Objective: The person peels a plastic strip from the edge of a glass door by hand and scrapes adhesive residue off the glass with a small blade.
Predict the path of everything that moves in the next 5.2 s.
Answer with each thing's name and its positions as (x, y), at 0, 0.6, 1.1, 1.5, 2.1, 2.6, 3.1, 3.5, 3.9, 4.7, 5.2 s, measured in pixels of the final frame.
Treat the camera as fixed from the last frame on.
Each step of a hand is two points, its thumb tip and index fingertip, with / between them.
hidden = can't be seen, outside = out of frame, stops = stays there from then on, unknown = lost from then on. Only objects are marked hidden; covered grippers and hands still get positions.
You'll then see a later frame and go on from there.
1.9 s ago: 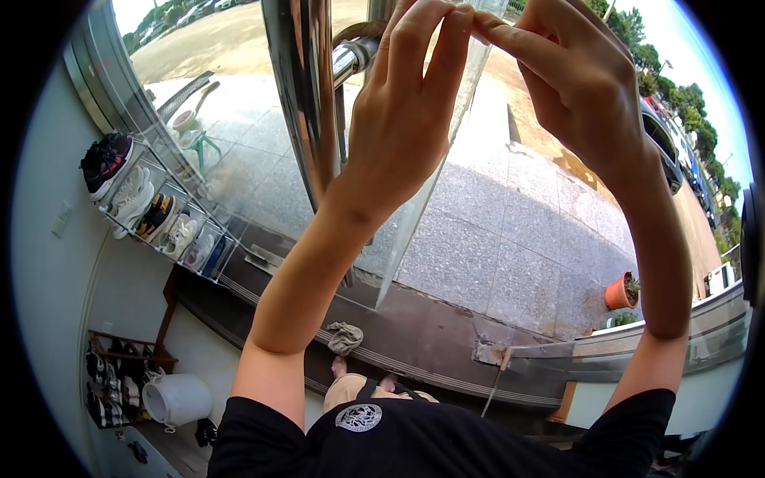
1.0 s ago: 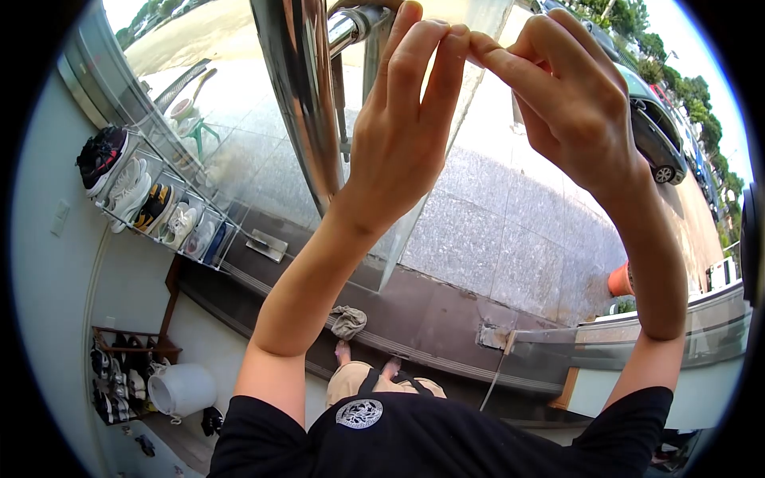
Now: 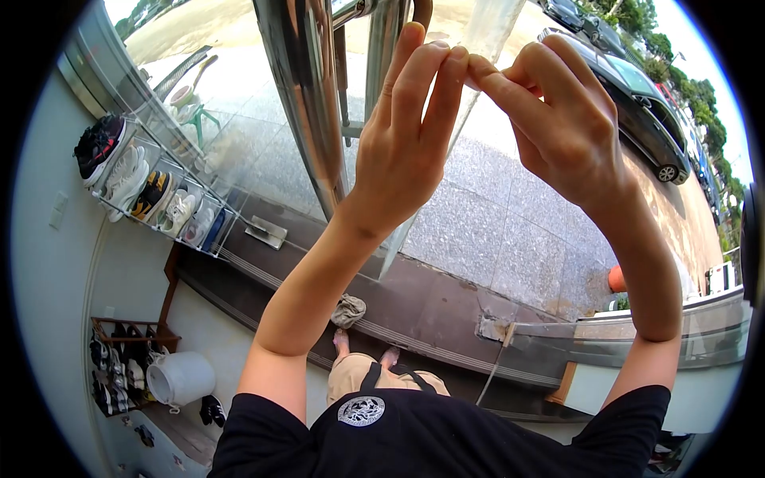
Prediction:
small metal blade: hidden hidden hidden hidden hidden hidden hidden hidden hidden (488, 238) (567, 180)
crumpled wad of peeled plastic strip: (471, 84) (461, 102) (454, 117) (450, 133) (439, 154) (431, 168) (424, 181) (422, 189) (419, 200) (484, 244) (529, 196)
left hand: (440, 94)/(463, 50) (435, 110)/(458, 73) (434, 122)/(451, 89) (433, 136)/(445, 104) (426, 155)/(435, 126) (422, 167)/(429, 143) (416, 178)/(422, 158) (414, 186)/(419, 167) (409, 196)/(416, 179) (476, 239)/(482, 231) (515, 139)/(509, 122)
right hand: (498, 83)/(467, 56) (486, 105)/(462, 78) (478, 117)/(451, 94) (470, 144)/(461, 122) (458, 162)/(448, 143) (450, 179)/(440, 155) (443, 191)/(431, 166) (441, 198)/(428, 174) (434, 206)/(423, 184) (503, 249)/(492, 241) (577, 188)/(574, 172)

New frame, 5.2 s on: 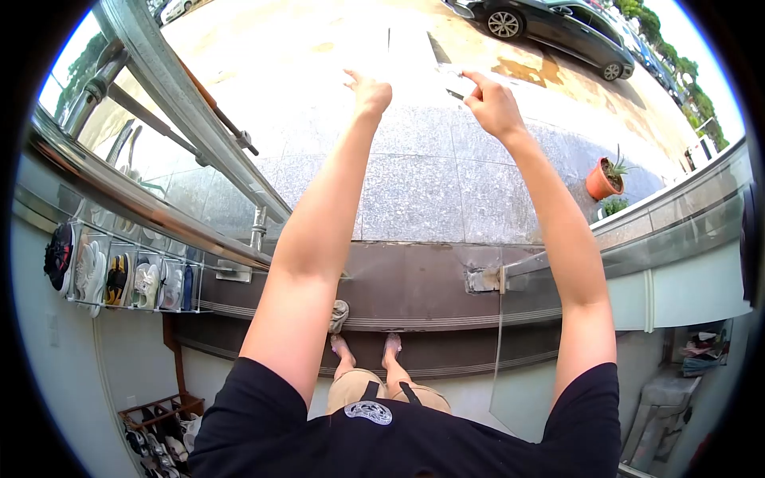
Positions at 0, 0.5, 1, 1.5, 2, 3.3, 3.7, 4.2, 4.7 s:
small metal blade: (455, 94) (433, 105) (476, 159) (522, 251) (479, 217) (160, 45) (139, 53) (163, 69) (185, 94)
crumpled wad of peeled plastic strip: (399, 129) (435, 86) (441, 131) hidden hidden hidden hidden hidden hidden
left hand: (385, 81)/(374, 68) (438, 88)/(437, 80) (446, 126)/(442, 131) (356, 18)/(357, 13) (366, 100)/(348, 65) (132, 76)/(125, 58) (125, 52)/(116, 57) (152, 69)/(146, 74) (178, 98)/(175, 100)
right hand: (469, 98)/(460, 83) (443, 108)/(433, 90) (489, 164)/(478, 148) (525, 254)/(519, 240) (492, 227)/(485, 212) (201, 42)/(142, 55) (183, 39)/(150, 49) (212, 62)/(160, 73) (222, 105)/(200, 91)

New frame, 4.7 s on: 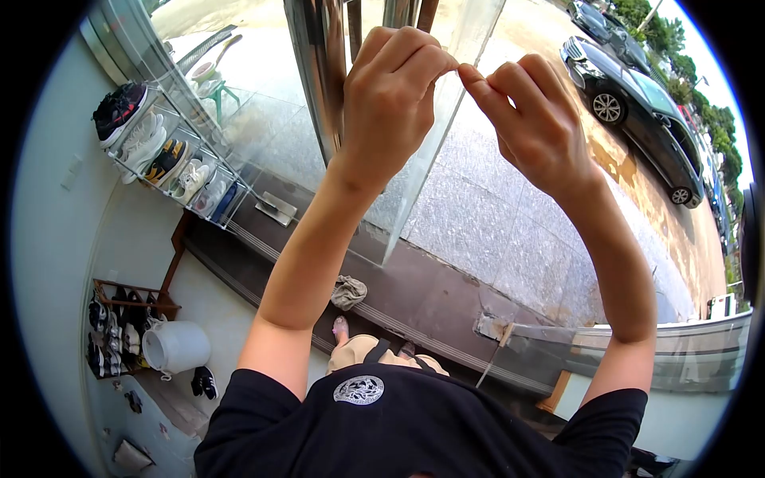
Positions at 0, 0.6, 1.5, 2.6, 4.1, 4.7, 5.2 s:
small metal blade: (458, 68) (443, 108) (415, 156) (411, 166) (404, 188) (402, 192) (402, 197)
left hand: (445, 64)/(450, 67) (433, 107)/(438, 109) (408, 155)/(412, 154) (405, 167)/(407, 166) (399, 189)/(401, 188) (399, 194)/(401, 193) (399, 199)/(399, 196)
right hand: (479, 102)/(476, 80) (464, 140)/(457, 117) (437, 179)/(429, 162) (429, 187)/(420, 170) (419, 205)/(410, 187) (419, 208)/(409, 191) (418, 212)/(407, 196)

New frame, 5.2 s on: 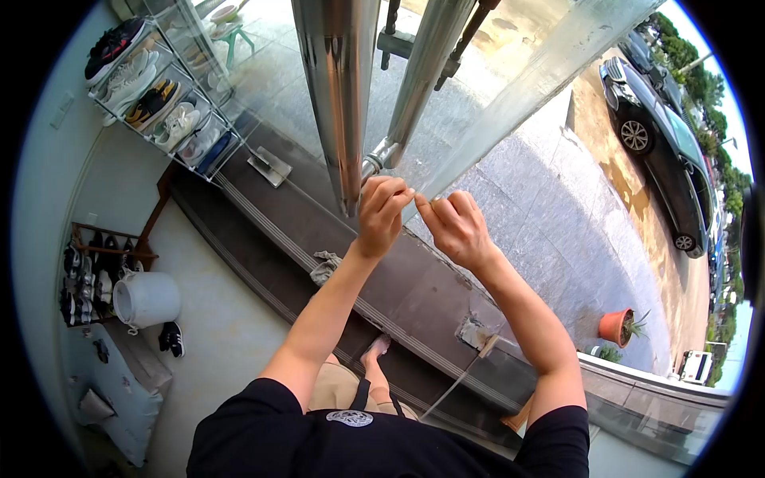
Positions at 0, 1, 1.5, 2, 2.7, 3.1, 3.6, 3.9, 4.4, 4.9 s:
small metal blade: (415, 194) (415, 197) hidden hidden (411, 204) (407, 210) (403, 215) (401, 218) (396, 222) (393, 225)
clump of whitish adhesive residue: hidden (416, 205) (414, 203) (412, 206) (415, 208) (410, 215) (405, 220) (401, 223) (396, 227) (393, 230)
left hand: (410, 195)/(412, 192) (408, 192)/(405, 198) (400, 199)/(400, 207) (398, 200)/(400, 207) (402, 198)/(406, 204) (405, 205)/(399, 208) (400, 209)/(395, 214) (397, 212)/(394, 217) (393, 217)/(390, 223) (390, 221)/(388, 226)
right hand: (432, 219)/(423, 194) (430, 213)/(418, 203) (433, 208)/(422, 210) (429, 209)/(419, 211) (422, 209)/(413, 206) (418, 215)/(408, 213) (413, 221)/(403, 221) (410, 224)/(400, 224) (404, 228)/(396, 228) (399, 230)/(393, 229)

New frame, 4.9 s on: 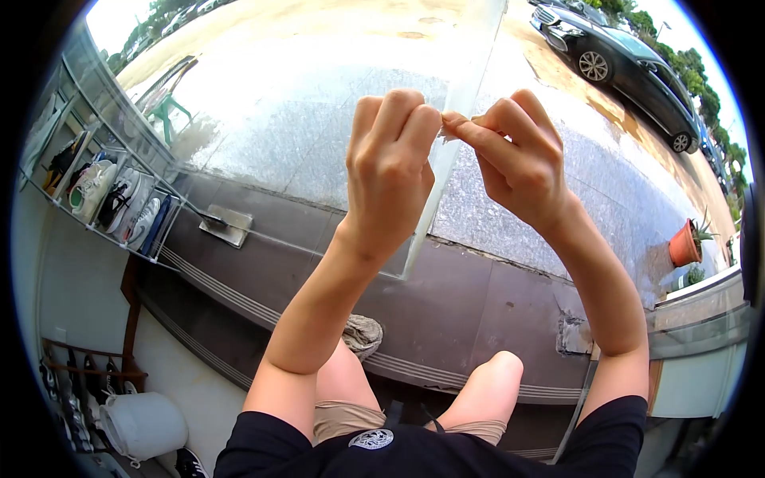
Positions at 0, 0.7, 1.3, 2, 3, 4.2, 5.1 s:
small metal blade: (442, 119) (434, 154) (427, 177) (425, 205) (414, 231) (409, 253) (406, 262)
clump of whitish adhesive residue: (448, 134) (438, 168) (431, 190) (427, 217) (417, 239) (411, 260) (407, 268)
left hand: (428, 115)/(430, 125) (420, 149)/(422, 160) (415, 172)/(415, 183) (414, 202)/(411, 210) (406, 229)/(406, 236) (404, 251)/(404, 254) (402, 261)/(403, 261)
right hand: (462, 135)/(448, 123) (450, 166)/(439, 160) (444, 188)/(431, 180) (430, 211)/(426, 208) (427, 237)/(416, 230) (419, 259)/(411, 252) (417, 268)/(408, 261)

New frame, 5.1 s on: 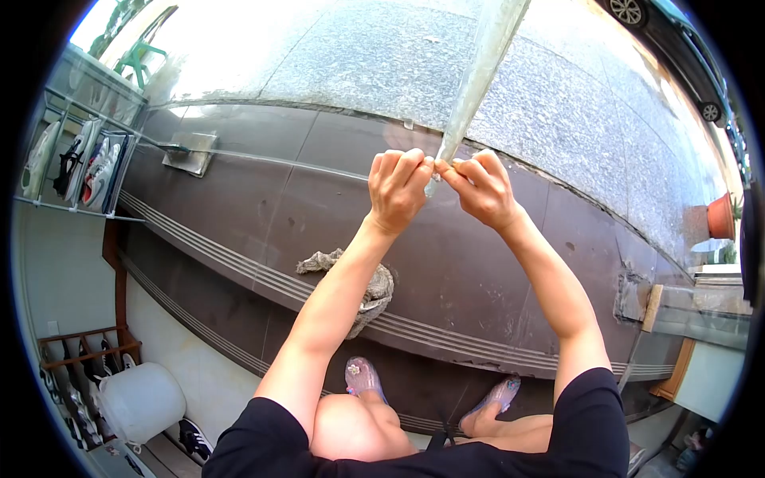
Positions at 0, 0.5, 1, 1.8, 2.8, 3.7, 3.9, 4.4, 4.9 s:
small metal blade: (435, 166) (433, 173) (431, 186) (434, 190) (432, 190) (426, 200) (426, 203) (439, 187) (427, 192)
clump of whitish adhesive residue: (436, 177) (434, 183) (435, 196) (442, 205) (436, 202) (430, 210) (431, 213) (444, 200) (432, 203)
left hand: (427, 163)/(429, 163) (428, 174)/(426, 171) (424, 190)/(425, 187) (417, 194)/(422, 192) (422, 194)/(423, 193) (417, 205)/(418, 201) (416, 207)/(417, 208) (423, 191)/(427, 190) (419, 198)/(417, 193)
right hand: (453, 177)/(439, 162) (452, 181)/(436, 171) (453, 194)/(434, 184) (462, 204)/(445, 194) (458, 200)/(436, 190) (446, 208)/(429, 199) (447, 211)/(431, 202) (464, 197)/(443, 189) (449, 199)/(430, 190)

